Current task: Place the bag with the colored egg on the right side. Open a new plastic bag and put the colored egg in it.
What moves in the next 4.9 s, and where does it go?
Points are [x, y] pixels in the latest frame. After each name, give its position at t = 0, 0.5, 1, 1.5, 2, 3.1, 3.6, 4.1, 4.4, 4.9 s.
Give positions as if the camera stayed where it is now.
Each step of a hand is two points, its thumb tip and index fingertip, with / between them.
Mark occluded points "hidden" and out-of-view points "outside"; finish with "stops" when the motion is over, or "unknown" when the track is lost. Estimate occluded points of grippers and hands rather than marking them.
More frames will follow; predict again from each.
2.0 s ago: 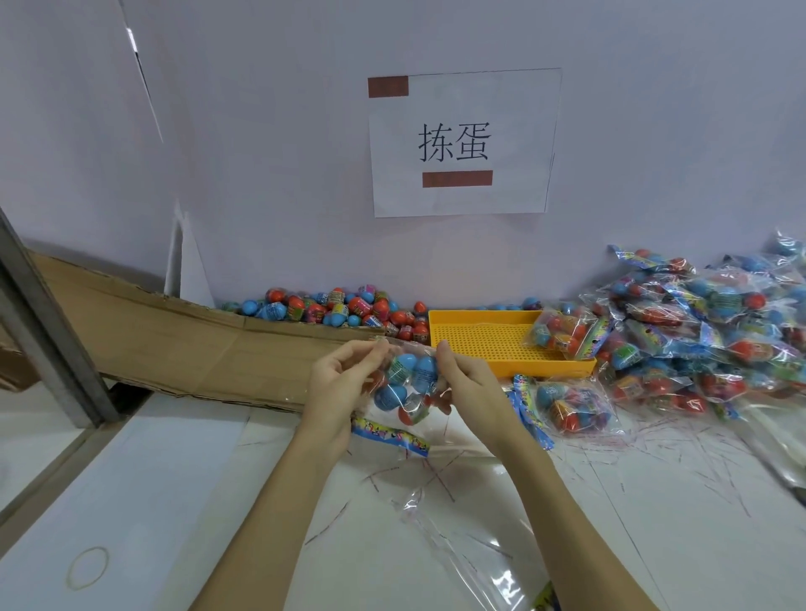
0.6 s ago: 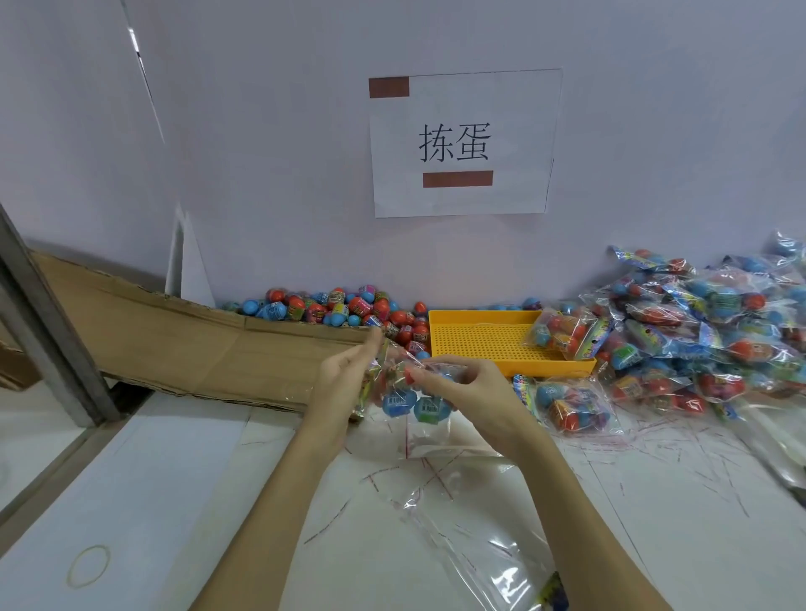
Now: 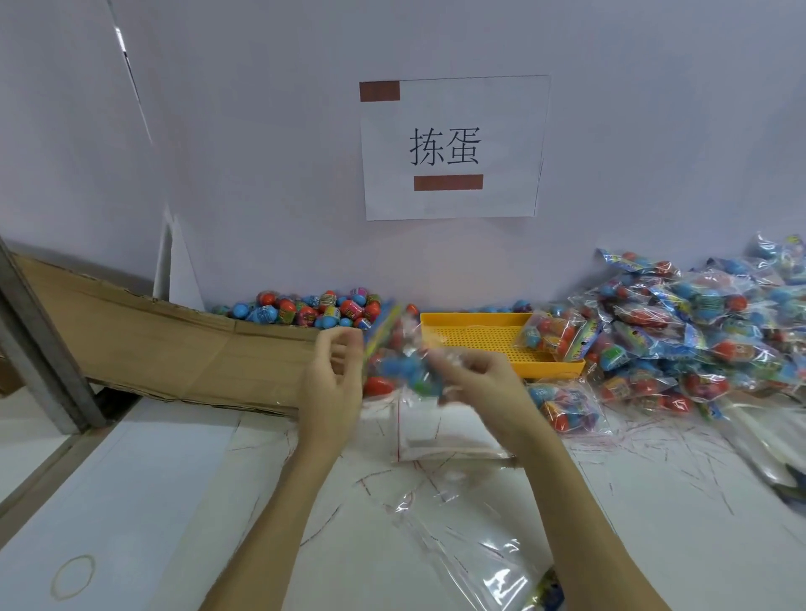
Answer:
clear bag of colored eggs: [401, 357] [734, 361] stops
clear plastic bag with blue header: [476, 544] [476, 544] [476, 544] [449, 450] [421, 392] [402, 414] [404, 386] [395, 406] [389, 403] [379, 411]
left hand: [358, 333]/[358, 334] [441, 431]/[435, 409] [460, 474]/[462, 429] [410, 374]/[424, 378] [396, 355]/[367, 335] [408, 372]/[397, 372] [413, 353]/[404, 335] [404, 367]/[397, 371] [396, 360]/[393, 373] [400, 365]/[384, 377]
right hand: [433, 349]/[421, 353] [506, 323]/[490, 321] [470, 344]/[452, 348] [463, 333]/[439, 353] [445, 362]/[433, 356] [426, 354]/[424, 352] [444, 348]/[431, 345] [424, 347]/[425, 344] [428, 342]/[433, 340] [407, 369]/[413, 375]

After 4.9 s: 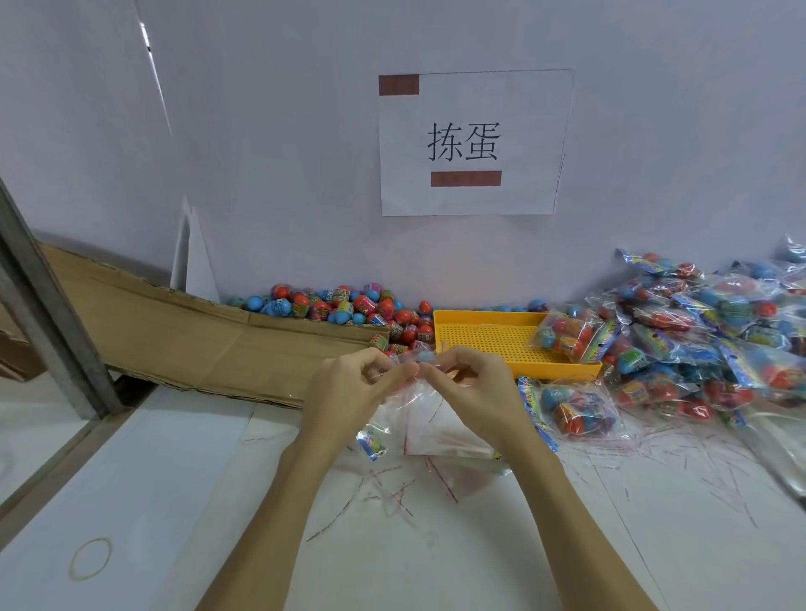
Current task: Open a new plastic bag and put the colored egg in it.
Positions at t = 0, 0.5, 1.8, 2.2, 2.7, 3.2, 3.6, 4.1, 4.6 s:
clear plastic bag with blue header: [393, 407] [388, 409] [415, 361] [400, 357] [398, 370] [413, 349] [407, 370] [370, 340] [351, 329]
left hand: [415, 361]/[397, 373] [420, 376]/[395, 370] [393, 346]/[383, 313] [414, 378]/[403, 318] [421, 393]/[413, 325] [357, 334]/[369, 306] [389, 379]/[406, 338] [373, 330]/[371, 330] [359, 318]/[377, 319]
right hand: [420, 366]/[426, 373] [417, 371]/[417, 378] [436, 347]/[417, 357] [421, 358]/[410, 332] [409, 375]/[385, 355] [457, 344]/[444, 329] [443, 356]/[426, 344] [453, 326]/[452, 312] [393, 384]/[385, 386]

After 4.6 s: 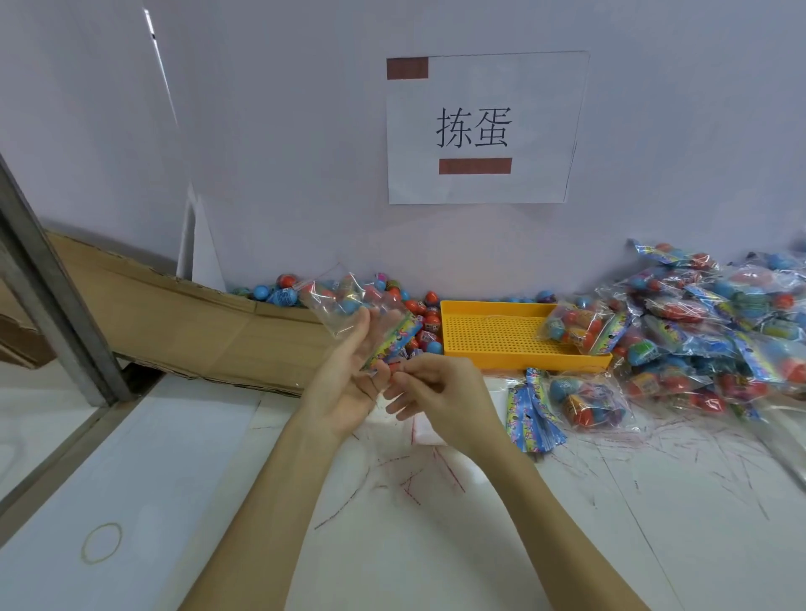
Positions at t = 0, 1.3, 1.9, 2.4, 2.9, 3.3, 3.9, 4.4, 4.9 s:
clear plastic bag with blue header: [359, 317] [402, 379] [407, 361] [404, 337] [386, 338] [355, 356] [390, 358] [402, 365] [398, 371]
red and blue toy egg: hidden hidden hidden hidden [414, 360] [414, 359] [452, 321] [425, 330] [403, 350]
left hand: [367, 307]/[385, 309] [421, 376]/[414, 375] [400, 361]/[398, 353] [424, 368]/[380, 280] [390, 352]/[374, 333] [374, 357]/[357, 345] [411, 366]/[393, 350] [425, 372]/[403, 343] [425, 367]/[404, 343]
right hand: [401, 374]/[392, 376] [422, 352]/[428, 351] [428, 342]/[419, 346] [422, 345]/[417, 317] [440, 334]/[421, 325] [400, 381]/[394, 365] [441, 327]/[449, 297] [419, 340]/[433, 310] [418, 349]/[407, 328]

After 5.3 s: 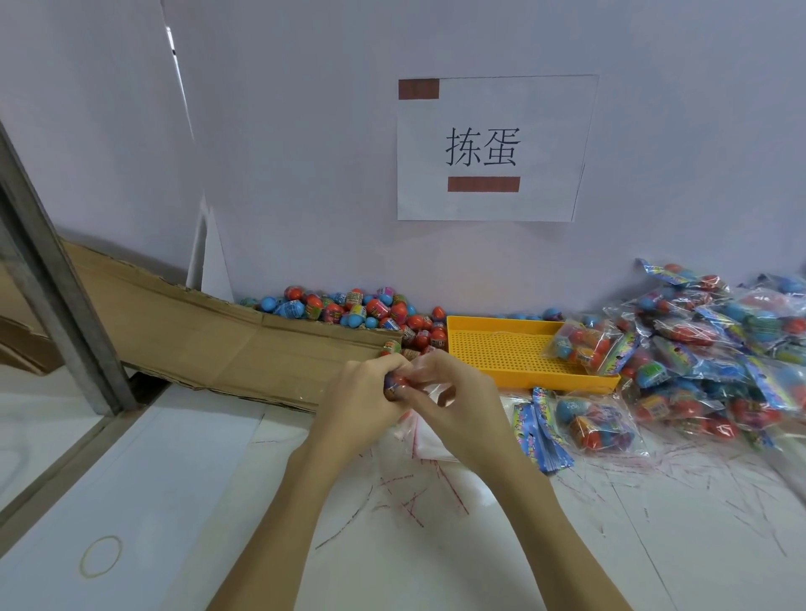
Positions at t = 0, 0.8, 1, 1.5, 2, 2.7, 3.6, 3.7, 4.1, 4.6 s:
clear plastic bag with blue header: [401, 403] [398, 387] [359, 362] [352, 364] [357, 368] [405, 372] [403, 384] [402, 385] [398, 384] [393, 390]
red and blue toy egg: [394, 384] [385, 380] [346, 363] [340, 363] [343, 367] hidden hidden hidden hidden hidden
red and blue toy egg: hidden hidden [400, 371] [400, 371] [402, 371] [436, 339] [403, 377] [389, 379] [379, 376] [376, 372]
left hand: [409, 392]/[413, 378] [422, 395]/[416, 362] [378, 356]/[364, 338] [376, 353]/[350, 339] [380, 359]/[359, 346] [426, 389]/[410, 345] [431, 397]/[422, 349] [433, 400]/[425, 352] [419, 380]/[411, 350] [417, 383]/[407, 350]
right hand: [400, 386]/[401, 374] [418, 362]/[408, 354] [439, 353]/[431, 336] [385, 391]/[390, 365] [381, 390]/[379, 372] [446, 345]/[440, 321] [431, 374]/[414, 359] [431, 375]/[413, 370] [418, 400]/[397, 364] [407, 384]/[409, 376]

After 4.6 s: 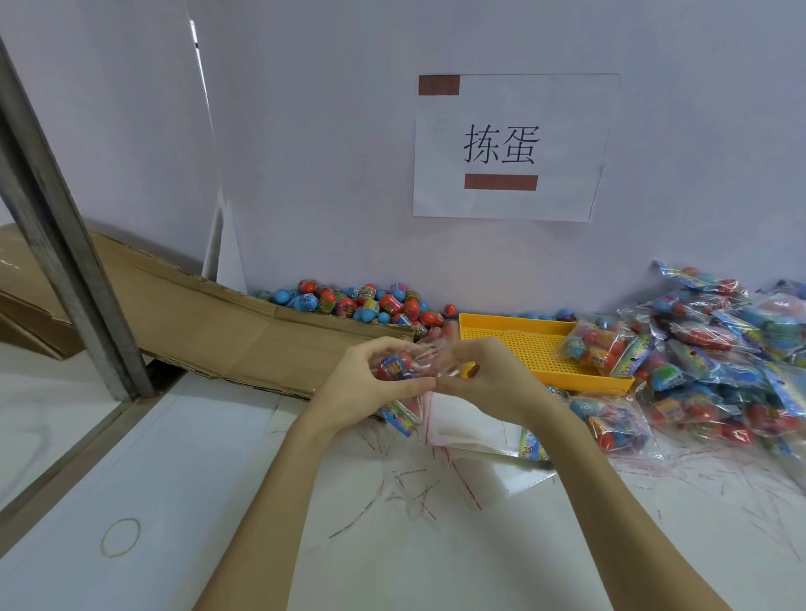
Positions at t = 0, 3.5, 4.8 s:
clear plastic bag with blue header: [408, 384] [386, 351] [387, 369]
blue toy egg: hidden [444, 369] [421, 366]
left hand: [432, 378]/[422, 345] [410, 341]/[392, 346] [408, 353]/[381, 323]
right hand: [422, 379]/[424, 372] [460, 321]/[446, 317] [420, 364]/[423, 339]

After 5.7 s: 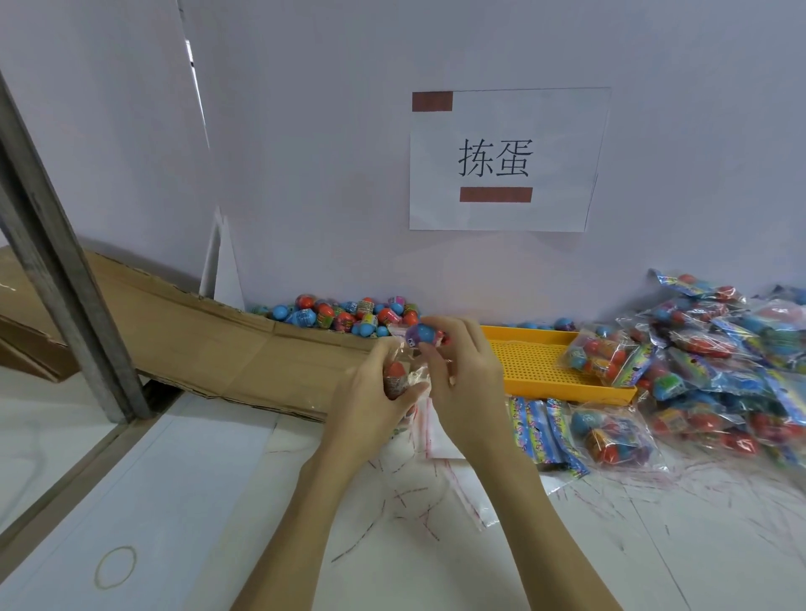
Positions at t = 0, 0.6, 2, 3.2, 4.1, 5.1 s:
clear plastic bag with blue header: [402, 382] [401, 378] [392, 384] [420, 404] [419, 429] [412, 441]
blue toy egg: [424, 335] [408, 359] [383, 368] [423, 385] hidden hidden
left hand: [429, 378]/[403, 342] [423, 372]/[397, 332] [348, 346]/[368, 354] [389, 340]/[383, 346] [412, 359]/[416, 352] [424, 370]/[429, 359]
right hand: [431, 340]/[426, 322] [419, 356]/[412, 346] [434, 354]/[419, 370] [431, 379]/[424, 374] [420, 361]/[419, 347] [430, 367]/[431, 363]

